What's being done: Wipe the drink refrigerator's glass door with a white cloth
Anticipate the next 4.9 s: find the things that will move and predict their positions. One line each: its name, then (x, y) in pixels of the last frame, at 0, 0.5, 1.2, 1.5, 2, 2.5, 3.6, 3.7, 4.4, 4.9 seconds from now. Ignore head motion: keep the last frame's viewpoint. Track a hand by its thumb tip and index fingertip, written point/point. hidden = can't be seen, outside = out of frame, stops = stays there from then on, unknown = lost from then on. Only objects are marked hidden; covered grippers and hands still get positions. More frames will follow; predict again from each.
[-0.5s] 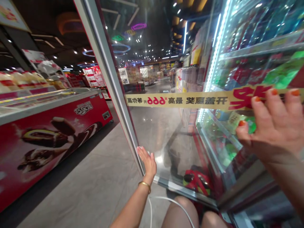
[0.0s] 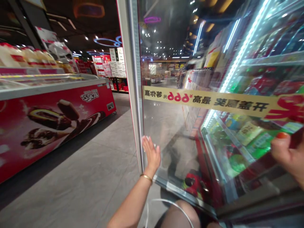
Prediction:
white cloth: (147, 142) (158, 127) (186, 170) (169, 93) (187, 120) (185, 164) outside (297, 90) outside outside
left hand: (159, 146)/(151, 139) (175, 142)/(173, 127) (198, 191)/(208, 186) (187, 120)/(185, 95) (195, 143)/(206, 125) (195, 186)/(204, 179) (169, 115)/(171, 96) (168, 115)/(170, 96) (172, 115)/(174, 97) (175, 114)/(176, 95)

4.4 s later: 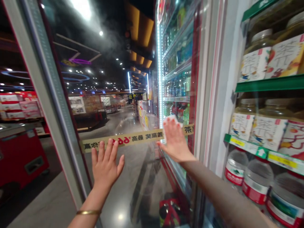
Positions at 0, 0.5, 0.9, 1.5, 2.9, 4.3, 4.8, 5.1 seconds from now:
white cloth: (171, 123) (167, 114) (119, 111) (101, 114) (142, 176) (152, 172) (151, 173) (177, 130)
left hand: (122, 154)/(117, 143) (124, 154)/(117, 142) (123, 154)/(116, 143) (122, 154)/(116, 144) (124, 150)/(115, 135) (125, 150)/(115, 135) (124, 152)/(116, 137) (124, 152)/(116, 139)
right hand: (156, 140)/(164, 121) (153, 132)/(160, 111) (112, 133)/(112, 109) (91, 141)/(90, 116) (136, 194)/(134, 175) (143, 190)/(146, 169) (141, 192)/(140, 173) (157, 142)/(175, 129)

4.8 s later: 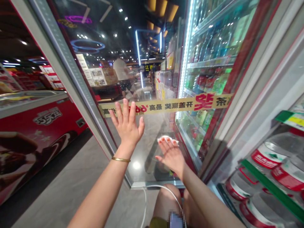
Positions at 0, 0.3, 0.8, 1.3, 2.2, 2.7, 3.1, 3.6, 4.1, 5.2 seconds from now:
white cloth: (167, 141) (207, 100) (200, 91) (184, 95) (211, 119) (210, 94) (227, 99) (212, 125) (190, 143) (151, 158)
right hand: (157, 153)/(156, 139) (177, 113)/(204, 98) (167, 111)/(193, 88) (160, 116)/(178, 92) (185, 127)/(211, 117) (179, 110)/(205, 91) (196, 110)/(227, 95) (189, 131)/(209, 121) (173, 148)/(188, 142) (140, 174)/(147, 157)

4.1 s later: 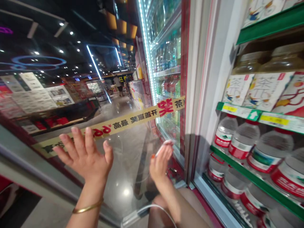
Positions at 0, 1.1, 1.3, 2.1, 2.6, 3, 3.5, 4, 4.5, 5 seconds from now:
white cloth: (166, 146) (134, 176) (178, 148) (156, 138) (139, 110) (100, 132) (64, 124) (42, 112) (123, 120) (132, 139)
left hand: (108, 143)/(86, 130) (107, 142)/(87, 127) (108, 141)/(88, 127) (109, 140)/(90, 129) (104, 148)/(85, 139) (106, 157)/(90, 150) (107, 156)/(88, 151) (110, 142)/(97, 130) stops
right hand: (153, 157)/(163, 145) (124, 200)/(127, 176) (160, 153)/(177, 144) (154, 155)/(146, 143) (141, 135)/(131, 116) (110, 154)/(92, 142) (77, 149)/(45, 129) (58, 137)/(29, 119) (131, 134)/(113, 118) (138, 148)/(122, 142)

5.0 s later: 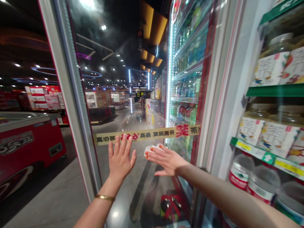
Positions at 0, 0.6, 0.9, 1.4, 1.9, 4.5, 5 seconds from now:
white cloth: (153, 151) (172, 137) (157, 136) (148, 151) (151, 170) (186, 153) (182, 157)
right hand: (155, 162)/(147, 151) (161, 154)/(164, 136) (149, 153)/(157, 131) (143, 167)/(143, 146) (146, 183)/(145, 165) (167, 165)/(172, 152) (165, 170)/(165, 155)

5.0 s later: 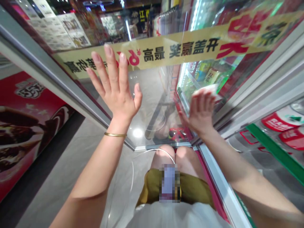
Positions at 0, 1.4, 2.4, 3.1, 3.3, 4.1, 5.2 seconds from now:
white cloth: (206, 93) (163, 98) (132, 53) hidden hidden hidden hidden
left hand: (138, 85)/(122, 54) (136, 87)/(121, 59) (117, 89)/(88, 63) (117, 90)/(88, 64) (117, 90)/(88, 65) (78, 44)/outside unknown
right hand: (177, 109)/(179, 93) (157, 110)/(151, 92) (140, 83)/(100, 47) unknown

